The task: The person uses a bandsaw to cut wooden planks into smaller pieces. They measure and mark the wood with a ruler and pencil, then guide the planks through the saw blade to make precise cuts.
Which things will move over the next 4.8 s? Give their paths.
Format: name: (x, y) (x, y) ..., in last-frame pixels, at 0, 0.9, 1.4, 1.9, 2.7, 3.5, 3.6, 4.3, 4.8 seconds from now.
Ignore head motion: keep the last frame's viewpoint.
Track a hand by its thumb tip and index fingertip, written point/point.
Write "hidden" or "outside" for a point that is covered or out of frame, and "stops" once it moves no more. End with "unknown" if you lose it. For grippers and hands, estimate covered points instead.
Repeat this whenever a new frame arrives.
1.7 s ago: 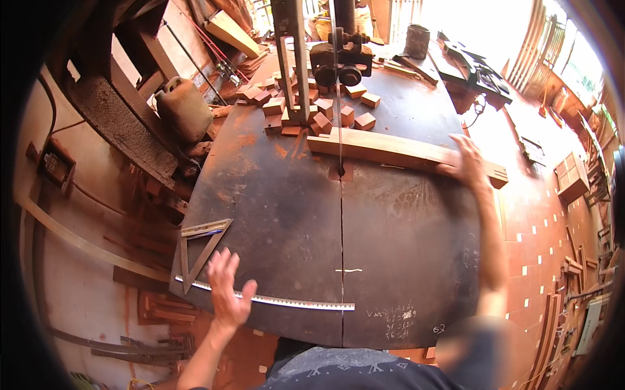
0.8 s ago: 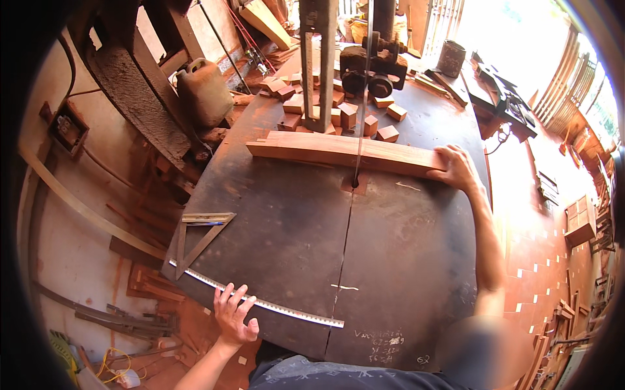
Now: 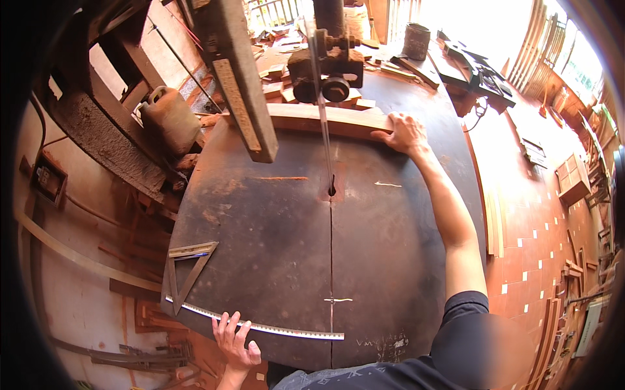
reddish wooden plank with notched ends: (312, 119) (290, 125) (296, 107) (328, 105) (385, 148) (426, 275) (411, 268) (289, 238) (283, 224)
left hand: (253, 342)/(248, 324) (257, 341)/(253, 323) (253, 339)/(249, 319) (257, 340)/(253, 321) (257, 336)/(250, 314) (294, 316)/(296, 305) (305, 313)/(309, 303) (293, 262)/(292, 228) (282, 239)/(274, 208)
right hand: (372, 134)/(393, 121) (355, 141)/(366, 124) (335, 136)/(353, 121) (380, 129)/(398, 116) (448, 206)/(466, 186) (478, 353)/(505, 336) (472, 345)/(500, 327) (374, 272)/(394, 243) (372, 260)/(384, 251)

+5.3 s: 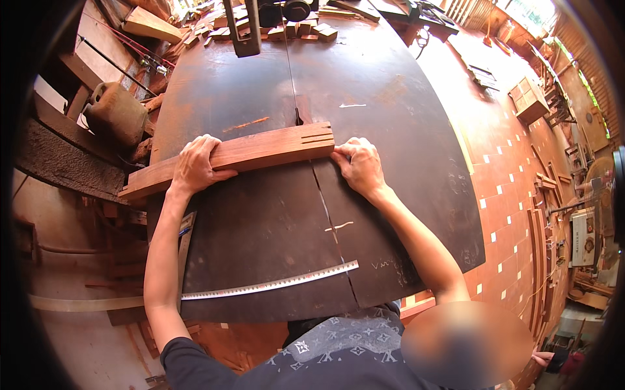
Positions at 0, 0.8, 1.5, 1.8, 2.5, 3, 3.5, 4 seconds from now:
reddish wooden plank with notched ends: (232, 157) (232, 147) stops
right hand: (333, 154)/(334, 149) (334, 146)/(335, 143) stops

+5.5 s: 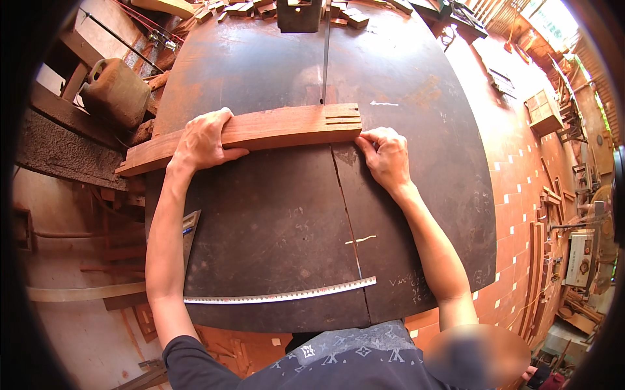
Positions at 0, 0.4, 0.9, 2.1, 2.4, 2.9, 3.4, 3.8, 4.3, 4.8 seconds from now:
reddish wooden plank with notched ends: (243, 134) (240, 130) (241, 128) (240, 125) (240, 123) stops
left hand: (242, 149)/(227, 123) (240, 147)/(227, 120) (240, 145)/(227, 119) (243, 141)/(226, 115) (240, 140)/(227, 114) stops

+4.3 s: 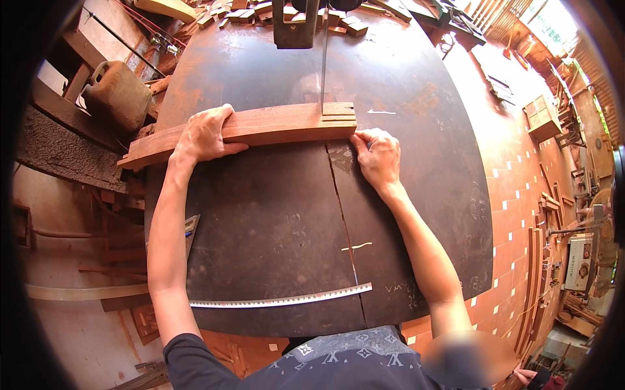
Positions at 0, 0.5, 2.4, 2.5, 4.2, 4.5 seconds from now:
left hand: (242, 145)/(227, 120) (242, 145)/(228, 120) (230, 149)/(216, 122) (230, 149)/(216, 122) (228, 141)/(217, 116) (228, 140)/(217, 115)
right hand: (352, 137)/(355, 134) (353, 136)/(356, 133) (339, 139)/(343, 137) (339, 138)/(343, 137) (338, 131)/(343, 130) (338, 131)/(343, 130)

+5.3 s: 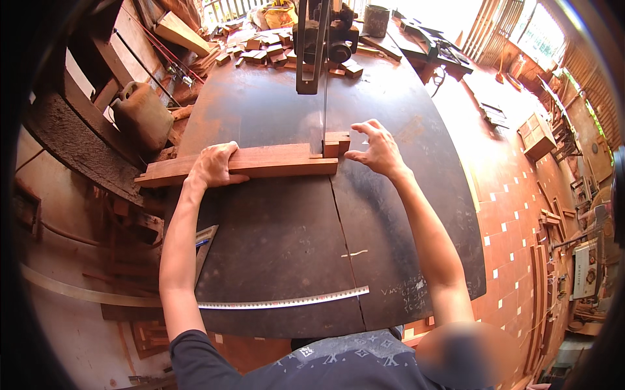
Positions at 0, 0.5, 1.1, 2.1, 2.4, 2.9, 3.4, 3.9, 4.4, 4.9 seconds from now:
reddish wooden plank with notched ends: (242, 164) (238, 166) (251, 182) (432, 270) (445, 309) (384, 358) (409, 354) (396, 352) stops
small wooden offcut block: (336, 144) (353, 135) hidden hidden hidden hidden hidden hidden hidden hidden
left hand: (243, 177)/(233, 154) (243, 179)/(232, 156) (264, 197)/(254, 174) (462, 336)/(479, 313) (494, 285)/(498, 274) (480, 280)/(469, 263) (476, 272)/(467, 259) (478, 269)/(469, 256) (480, 269)/(471, 252) (469, 264)/(465, 254)
right hand: (348, 154)/(354, 128) (350, 131)/(352, 120) (365, 191)/(373, 165) (416, 373)/(444, 362) (384, 376)/(396, 372) (351, 374)/(347, 376) (390, 360)/(383, 368) (370, 372)/(365, 371) (352, 376)/(350, 374) (372, 358)/(368, 358)

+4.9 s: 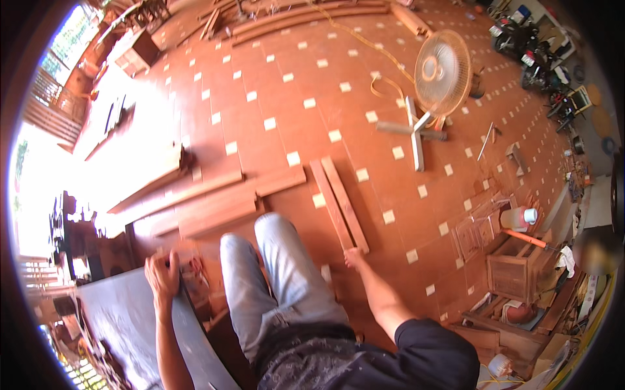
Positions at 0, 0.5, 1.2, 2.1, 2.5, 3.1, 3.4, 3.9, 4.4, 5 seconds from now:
left hand: (172, 254)/(167, 258) (183, 277)/(179, 288) (209, 186)/(205, 187) (283, 31)/(279, 39) outside outside outside/(391, 0) (419, 16)/(418, 17) (418, 19)/(416, 21) (414, 25)/(411, 31)
right hand: (344, 251)/(344, 256) (332, 228)/(333, 234) (356, 136)/(354, 147) (380, 32)/(380, 36) (403, 31)/(401, 33) (435, 9)/(434, 11) (433, 22)/(432, 24) (420, 48)/(415, 51) (416, 44)/(413, 46) (421, 48)/(418, 50)

